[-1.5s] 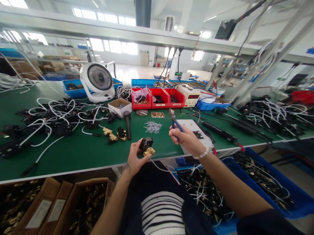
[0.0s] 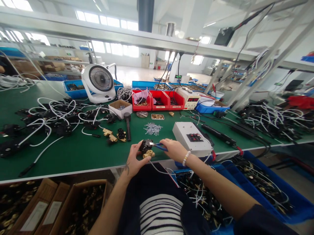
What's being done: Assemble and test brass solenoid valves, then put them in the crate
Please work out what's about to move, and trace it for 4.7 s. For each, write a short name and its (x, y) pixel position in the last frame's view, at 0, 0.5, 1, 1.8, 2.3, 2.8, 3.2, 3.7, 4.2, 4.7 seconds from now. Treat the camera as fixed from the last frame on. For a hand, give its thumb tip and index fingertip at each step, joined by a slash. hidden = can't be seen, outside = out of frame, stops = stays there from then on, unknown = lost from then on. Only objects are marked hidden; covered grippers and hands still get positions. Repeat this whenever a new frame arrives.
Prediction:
blue-handled pliers: (158, 146) (161, 140) (177, 124) (177, 125) (179, 133) (158, 146) (158, 147) (160, 139) (177, 127) (173, 134)
right hand: (164, 142)/(161, 140) (164, 139)/(161, 137) (172, 129)/(169, 125) (172, 129)/(168, 127) (170, 133)/(168, 129) (164, 142)/(163, 138) (166, 145)/(162, 142) (166, 138)/(162, 137) (171, 129)/(169, 126) (169, 134)/(166, 131)

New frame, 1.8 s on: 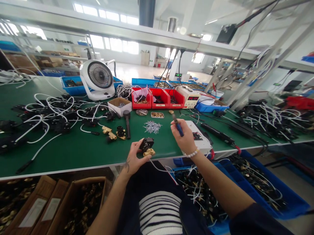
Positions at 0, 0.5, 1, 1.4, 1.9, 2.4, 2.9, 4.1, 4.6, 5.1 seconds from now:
blue-handled pliers: (177, 124) (179, 132) (157, 145) (157, 146) (160, 138) (177, 126) (173, 133) (157, 143) (158, 144) (167, 128)
right hand: (172, 128)/(168, 126) (170, 132)/(168, 127) (164, 140)/(162, 137) (165, 143)/(161, 141) (165, 137)/(162, 135) (171, 128)/(169, 125) (169, 133)/(166, 130) (168, 139)/(163, 138) (166, 140)/(162, 140) (170, 130)/(165, 126)

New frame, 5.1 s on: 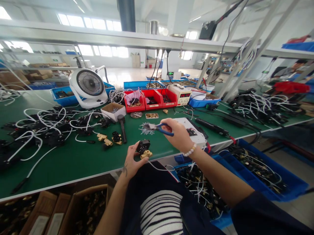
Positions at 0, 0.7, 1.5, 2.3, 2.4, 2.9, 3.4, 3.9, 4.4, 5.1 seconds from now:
blue-handled pliers: (160, 128) (153, 149) (153, 146) (163, 135) (154, 149) (155, 144) (156, 146) (156, 148) (167, 138) (172, 121)
left hand: (146, 157)/(140, 142) (147, 157)/(140, 142) (147, 157)/(141, 142) (147, 157)/(141, 142) (147, 157)/(141, 142) (148, 157)/(141, 142) (152, 155)/(145, 150) (155, 155)/(148, 150) (151, 155)/(144, 151) (150, 154)/(143, 151)
right hand: (163, 129)/(158, 126) (162, 144)/(157, 143) (164, 144)/(159, 142) (164, 134)/(159, 131) (163, 145)/(159, 144) (165, 141)/(160, 140) (153, 156)/(146, 143) (153, 158)/(148, 150) (168, 138)/(165, 136) (171, 127)/(167, 124)

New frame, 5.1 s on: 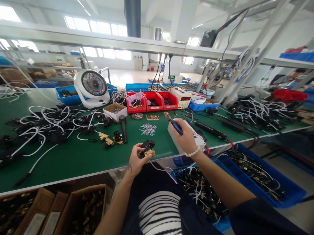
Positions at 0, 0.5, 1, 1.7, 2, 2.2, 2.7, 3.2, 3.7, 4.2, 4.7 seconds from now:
black and brass solenoid valve with white cable: (148, 148) (148, 148) (148, 150) (149, 150) (148, 148) (152, 147) (156, 152) (155, 152) (149, 150) stops
blue-handled pliers: (173, 123) (164, 138) (158, 144) (157, 149) (158, 148) (164, 139) (177, 136) (174, 137) (159, 149) (164, 139) (158, 145)
left hand: (150, 154)/(143, 151) (150, 155)/(143, 152) (150, 155)/(143, 152) (151, 155)/(143, 152) (151, 153)/(144, 151) (155, 157)/(148, 151) (162, 162)/(154, 156) (160, 162)/(153, 157) (154, 156)/(146, 152) (152, 156)/(144, 153) (151, 157)/(144, 154)
right hand: (172, 129)/(168, 126) (168, 139)/(164, 137) (164, 143)/(160, 142) (165, 145)/(160, 143) (165, 148)/(162, 146) (157, 146)/(160, 147) (161, 151)/(163, 149) (157, 150)/(161, 147) (168, 148)/(163, 145) (167, 141)/(161, 137) (168, 143)/(162, 141)

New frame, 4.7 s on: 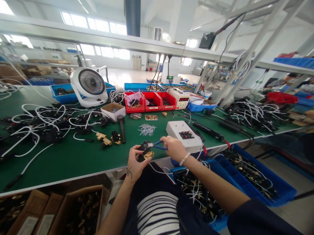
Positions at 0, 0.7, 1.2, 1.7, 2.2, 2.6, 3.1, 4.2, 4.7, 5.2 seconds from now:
black and brass solenoid valve with white cable: (146, 150) (146, 150) (146, 149) (146, 150) (146, 148) (146, 150) (146, 150) (159, 154) (153, 151) (146, 149)
blue-handled pliers: (157, 145) (156, 149) (163, 135) (157, 148) (163, 135) (156, 143) (157, 146) (178, 139) (164, 140) (156, 148)
left hand: (150, 157)/(142, 154) (150, 157)/(143, 154) (149, 156)/(142, 154) (150, 157)/(142, 154) (150, 156)/(141, 154) (150, 156)/(142, 154) (149, 154)/(141, 151) (155, 160)/(158, 160) (160, 159)/(150, 154) (149, 154)/(141, 152)
right hand: (166, 143)/(160, 141) (165, 145)/(160, 143) (167, 137)/(160, 134) (166, 145)/(161, 143) (167, 137)/(161, 134) (165, 142)/(159, 140) (160, 147)/(157, 146) (165, 158)/(163, 151) (155, 148)/(157, 151) (164, 149)/(160, 147)

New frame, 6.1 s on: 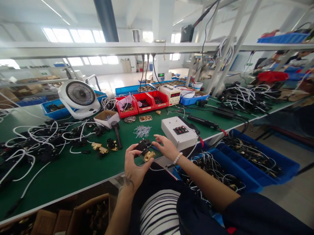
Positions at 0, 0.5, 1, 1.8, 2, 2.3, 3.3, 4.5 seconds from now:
black and brass solenoid valve with white cable: (146, 149) (154, 150) (157, 155) (157, 155) (158, 155) (159, 155) (143, 150) (143, 150)
left hand: (151, 158)/(141, 154) (160, 162)/(152, 158) (164, 170)/(153, 157) (142, 160)/(143, 148) (142, 161)/(145, 149) (147, 168)/(141, 152) (145, 158)/(136, 154) (147, 154)/(139, 153)
right hand: (152, 143)/(152, 137) (156, 151)/(154, 138) (163, 152)/(153, 140) (168, 156)/(156, 138) (168, 157)/(156, 140) (169, 159)/(158, 139) (153, 147)/(154, 135) (158, 147)/(152, 144)

